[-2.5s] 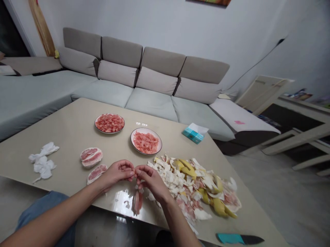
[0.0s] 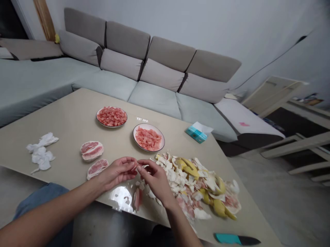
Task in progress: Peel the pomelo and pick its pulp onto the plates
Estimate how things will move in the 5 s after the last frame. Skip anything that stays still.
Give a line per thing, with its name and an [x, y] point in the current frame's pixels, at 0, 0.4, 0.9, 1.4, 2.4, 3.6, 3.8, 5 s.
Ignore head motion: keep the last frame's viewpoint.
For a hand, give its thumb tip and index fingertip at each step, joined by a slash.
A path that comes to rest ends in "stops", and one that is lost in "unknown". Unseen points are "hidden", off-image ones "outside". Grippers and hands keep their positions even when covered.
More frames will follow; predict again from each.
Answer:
left hand: [135, 164]/[136, 162] [139, 172]/[137, 167] [137, 166]/[136, 163] [138, 166]/[135, 163] [134, 161]/[136, 160] [139, 166]/[139, 167] [139, 165]/[138, 165] [138, 163]/[138, 161]
right hand: [139, 166]/[137, 163] [139, 168]/[138, 169] [142, 165]/[139, 165] [140, 167]/[138, 165] [146, 161]/[144, 158] [138, 170]/[136, 162] [138, 171]/[136, 163] [138, 166]/[139, 162]

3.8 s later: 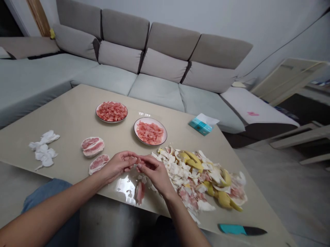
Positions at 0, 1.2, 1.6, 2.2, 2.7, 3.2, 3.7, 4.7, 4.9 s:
small pink pomelo pulp piece: [135, 161] [136, 159] [133, 158] [129, 157] [130, 162] [130, 161] [129, 162] [135, 162] [134, 162]
left hand: [139, 159]/[139, 159] [137, 158]/[138, 155] [135, 155]/[135, 153] [130, 149]/[131, 151] [134, 156]/[133, 159] [138, 162]/[137, 159] [137, 165]/[136, 163] [137, 158]/[137, 164] [137, 158]/[136, 164]
right hand: [138, 165]/[137, 157] [138, 160]/[140, 157] [142, 158]/[142, 154] [154, 134]/[152, 130] [135, 161]/[132, 159] [138, 160]/[137, 162] [137, 162]/[137, 165] [140, 159]/[138, 157] [139, 161]/[136, 159]

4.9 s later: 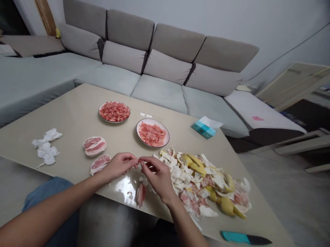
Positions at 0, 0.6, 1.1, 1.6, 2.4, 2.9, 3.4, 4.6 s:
small pink pomelo pulp piece: [137, 164] [135, 164] [136, 163] [135, 153] [144, 134] [148, 125] [120, 157] [140, 165]
left hand: [139, 160]/[138, 166] [137, 164]/[138, 167] [137, 160]/[137, 165] [143, 149]/[141, 152] unknown
right hand: [142, 163]/[138, 160] [141, 166]/[137, 164] [141, 161]/[140, 158] [159, 139]/[157, 138] [167, 144]/[161, 142] [159, 144]/[154, 142] [148, 141]/[148, 140] [143, 166]/[140, 162]

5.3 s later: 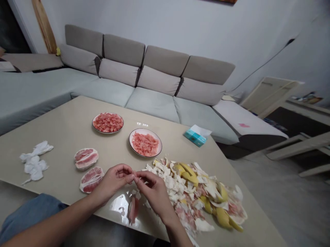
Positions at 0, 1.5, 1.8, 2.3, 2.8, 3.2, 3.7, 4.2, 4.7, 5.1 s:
small pink pomelo pulp piece: [133, 177] [133, 173] [126, 170] [129, 179] [130, 184] [130, 184] [130, 185] [129, 180] [131, 182] [131, 184]
left hand: [135, 175]/[133, 174] [130, 169]/[129, 168] [128, 168]/[128, 164] [130, 172]/[133, 171] [134, 177]/[138, 175] [133, 178]/[138, 179] [134, 178]/[135, 180] [132, 174]/[133, 174] [134, 176]/[136, 177] [135, 178]/[136, 181]
right hand: [135, 177]/[133, 176] [142, 170]/[138, 167] [147, 148]/[146, 143] [137, 179]/[130, 176] [135, 184]/[131, 187] [136, 183]/[132, 183] [138, 181]/[134, 183] [152, 178]/[148, 177] [138, 179]/[134, 180] [138, 181]/[135, 183]

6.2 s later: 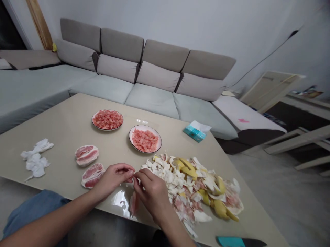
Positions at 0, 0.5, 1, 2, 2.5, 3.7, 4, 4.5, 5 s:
small pink pomelo pulp piece: [130, 178] [129, 167] [150, 129] hidden hidden hidden hidden hidden hidden
long pink pomelo segment: [134, 204] [134, 204] [134, 204] [137, 180] [133, 173] [127, 165] [129, 170] [126, 169] [134, 171]
left hand: [136, 172]/[136, 172] [136, 162]/[135, 161] [155, 130]/[155, 129] [141, 180]/[136, 181] [134, 171]/[132, 173] [128, 166]/[128, 167] [127, 170]/[131, 172] [129, 166]/[130, 164] [133, 170]/[131, 166]
right hand: [137, 178]/[133, 179] [151, 168]/[147, 163] [153, 169]/[149, 167] [143, 170]/[139, 174] [133, 176]/[132, 170] [142, 165]/[135, 161] [139, 169]/[134, 169] [144, 168]/[137, 166] [133, 179]/[138, 161]

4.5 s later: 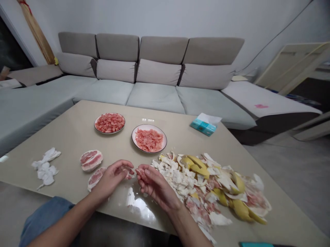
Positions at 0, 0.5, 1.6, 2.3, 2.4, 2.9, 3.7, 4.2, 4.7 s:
long pink pomelo segment: [129, 172] [137, 174] [136, 181] [129, 174] [129, 175] [131, 181] [134, 183] [133, 181] [135, 184]
left hand: [130, 170]/[132, 167] [134, 174]/[133, 169] [138, 180]/[137, 177] [132, 178]/[131, 173] [129, 178]/[132, 175] [127, 180]/[136, 179] [129, 181]/[139, 178] [129, 179]/[138, 180] [132, 182]/[140, 182]
right hand: [145, 170]/[139, 168] [136, 182]/[140, 164] [142, 174]/[140, 176] [154, 143]/[153, 141] [150, 151]/[147, 148] [138, 184]/[132, 182] [140, 184]/[134, 183] [146, 179]/[143, 181] [142, 184]/[139, 187]

